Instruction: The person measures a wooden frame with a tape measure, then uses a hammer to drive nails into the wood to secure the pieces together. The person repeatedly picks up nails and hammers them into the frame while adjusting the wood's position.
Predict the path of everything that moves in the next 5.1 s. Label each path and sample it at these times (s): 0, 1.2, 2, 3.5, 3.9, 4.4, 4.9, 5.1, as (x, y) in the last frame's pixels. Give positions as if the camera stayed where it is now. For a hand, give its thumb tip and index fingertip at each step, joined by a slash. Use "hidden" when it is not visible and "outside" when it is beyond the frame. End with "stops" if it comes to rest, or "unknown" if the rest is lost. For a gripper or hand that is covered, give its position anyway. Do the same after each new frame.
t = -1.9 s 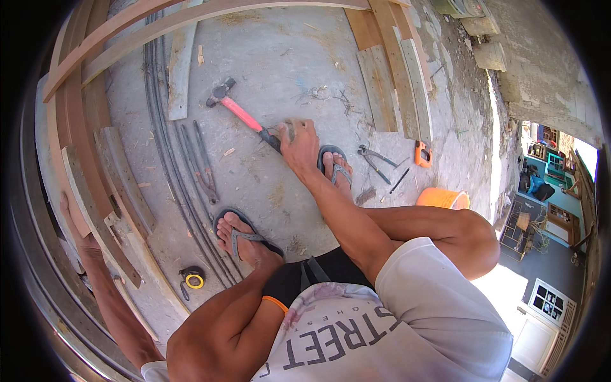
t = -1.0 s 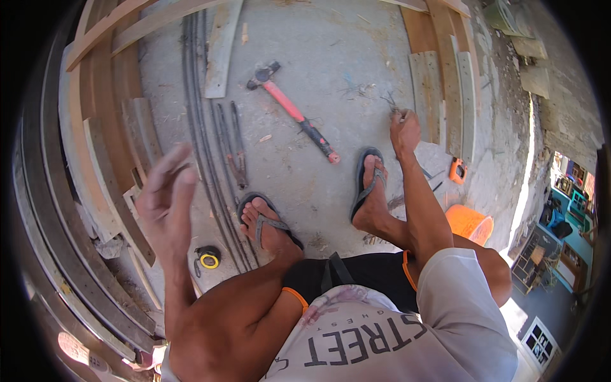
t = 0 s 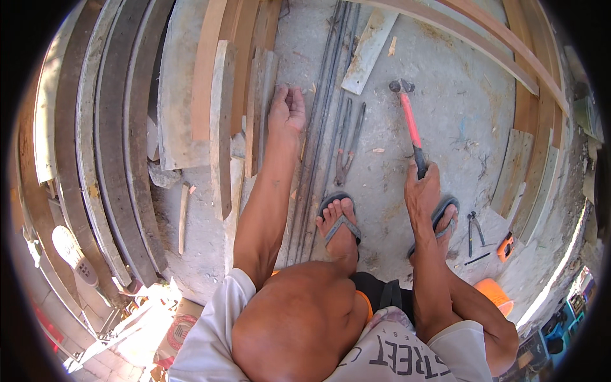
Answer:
hammer with red and black handle: (415, 139) (384, 124) (348, 138) (288, 139) (297, 143) (478, 119) (446, 159) (442, 158)
left hand: (282, 86)/(285, 86) (231, 99)/(180, 72) (198, 85)/(205, 77) (205, 85)/(219, 85) (206, 86)/(221, 86) (202, 85)/(217, 83) (204, 93)/(176, 77) (331, 117)/(316, 97)
right hand: (415, 163)/(424, 167) (378, 132)/(357, 143) (345, 143)/(327, 161) (287, 141)/(278, 161) (293, 146)/(283, 163) (484, 140)/(491, 133) (447, 183)/(454, 172) (442, 182)/(452, 167)

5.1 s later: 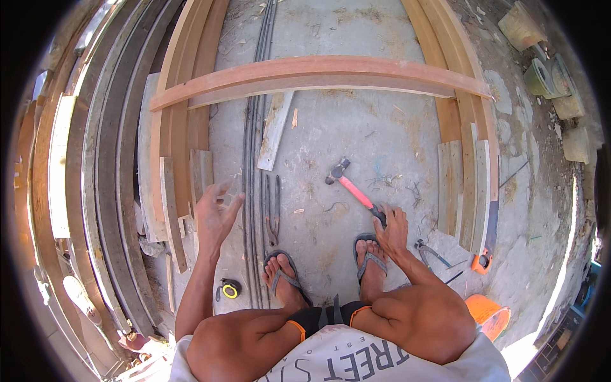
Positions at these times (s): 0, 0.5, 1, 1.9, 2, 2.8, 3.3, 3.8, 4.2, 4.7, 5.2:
short pale wooden plank: (275, 125) (284, 153) (273, 193) (259, 197) (248, 186) (186, 190) (186, 203) (188, 203) (186, 200) (183, 197) (188, 200)
left hand: (240, 197)/(229, 183) (286, 208)/(273, 184) (291, 250)/(293, 230) (214, 234)/(217, 222) (216, 237)/(220, 225) (195, 265)/(197, 256) (192, 269)/(198, 258) (198, 265)/(204, 255) (197, 271)/(205, 261) (197, 268)/(194, 258) (205, 260)/(205, 251)
right hand: (376, 221)/(383, 205) (354, 198)/(359, 184) (313, 221)/(303, 184) (290, 191)/(263, 171) (276, 184)/(255, 164) (183, 197)/(196, 172) (182, 202)/(199, 174) (184, 202)/(200, 173) (181, 204)/(197, 175) (183, 203)/(198, 175) (185, 198)/(198, 167)

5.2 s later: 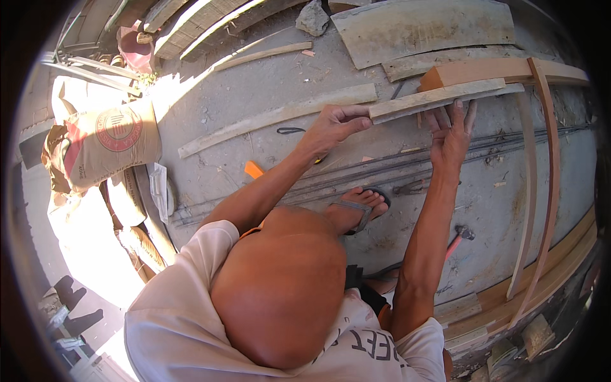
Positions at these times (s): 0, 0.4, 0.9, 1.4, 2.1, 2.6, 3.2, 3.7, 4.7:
short pale wooden plank: (449, 101) (450, 106) (451, 106) (449, 105) (461, 95) (438, 76) (435, 67) (439, 69) (450, 88)
small metal nail: hidden hidden hidden hidden hidden hidden hidden (442, 285) (470, 277)
left hand: (370, 126)/(371, 116) (379, 125)/(385, 117) (376, 121)/(381, 118) (356, 83)/(362, 75) (440, 95)/(460, 40) (430, 77)/(448, 33) (423, 63)/(442, 22) (429, 70)/(449, 27) (442, 93)/(459, 44)
right hand: (457, 103)/(469, 100) (461, 105)/(475, 105) (459, 105)/(473, 105) (455, 103)/(467, 102) (456, 98)/(449, 95) (498, 240)/(504, 234) (433, 294)/(434, 293) (438, 286)/(439, 285) (467, 282)/(464, 280)

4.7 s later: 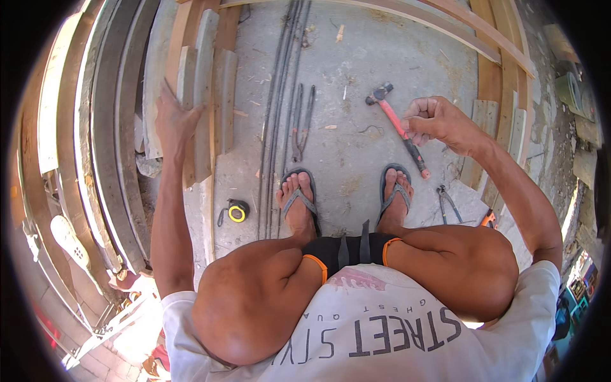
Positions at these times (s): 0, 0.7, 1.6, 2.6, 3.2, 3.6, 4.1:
short pale wooden plank: (201, 94) (197, 112) (196, 131) (197, 125) (197, 129) stops
small metal nail: (403, 119) (205, 126) (203, 118) (203, 106) hidden hidden hidden
left hand: (203, 105)/(163, 81) (198, 110)/(158, 88) (194, 95)/(155, 74) (195, 90)/(157, 78) (196, 86)/(159, 79) stops
right hand: (406, 127)/(407, 127) (213, 122)/(213, 118) (207, 120)/(206, 115) (205, 106)/(207, 105) (212, 105)/(210, 105) (212, 105)/(210, 107) (209, 109)/(207, 110)

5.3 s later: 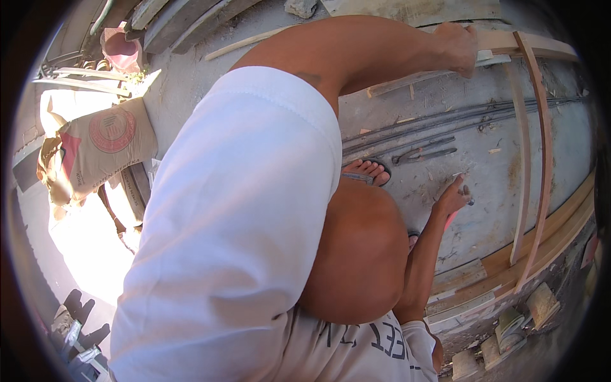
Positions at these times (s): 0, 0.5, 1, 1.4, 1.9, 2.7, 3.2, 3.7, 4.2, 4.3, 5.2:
hammer with red and black handle: (452, 218) (452, 212) (406, 141) (414, 150) (448, 204) (445, 199) stops
short pale wooden plank: hidden hidden (433, 57) (435, 58) (431, 59) (423, 46) (416, 39) (418, 41) (420, 44) (419, 43) (425, 52)
left hand: (462, 68)/(457, 28) (448, 62)/(443, 22) (447, 60)/(442, 20) (448, 59)/(443, 16) (449, 60)/(444, 20) (439, 43)/(434, 11) (433, 37)/(422, 4) (434, 37)/(430, 11) (437, 43)/(431, 11) (436, 41)/(430, 10) (444, 53)/(438, 19)
right hand: (458, 173)/(460, 184) (448, 212)/(442, 216) (397, 134)/(377, 127) (406, 144)/(386, 137) (441, 197)/(447, 204) (429, 267)/(429, 266) (433, 253)/(428, 257) (431, 253)/(428, 254) (431, 254)/(431, 255) (432, 254)/(431, 255) (441, 253)/(437, 259)

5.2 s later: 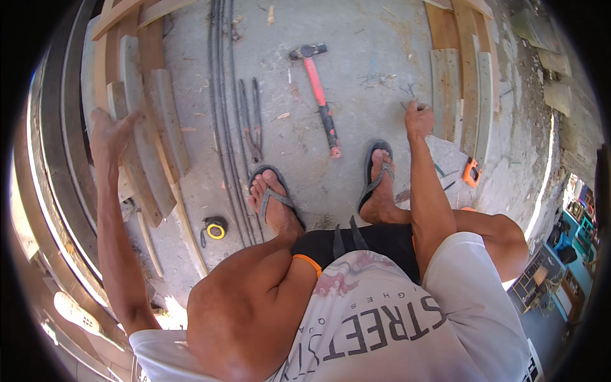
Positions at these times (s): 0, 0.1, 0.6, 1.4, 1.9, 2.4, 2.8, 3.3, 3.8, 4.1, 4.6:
hammer with red and black handle: (321, 99) (321, 99) (321, 99) (321, 99) (321, 99) (321, 95) (213, 176) (200, 188) (209, 174) (201, 189) (204, 174)
small metal nail: (405, 106) (381, 104) (157, 132) (153, 132) hidden hidden hidden hidden hidden hidden hidden
right hand: (409, 102)/(416, 107) (388, 91)/(394, 91) (165, 130)/(165, 126) (159, 129)/(156, 128) (206, 86)/(226, 63) (313, 88)/(324, 92) (206, 154)/(205, 172) (203, 151)/(198, 171) (206, 149)/(201, 168) (195, 158)/(196, 178) (203, 147)/(198, 162)

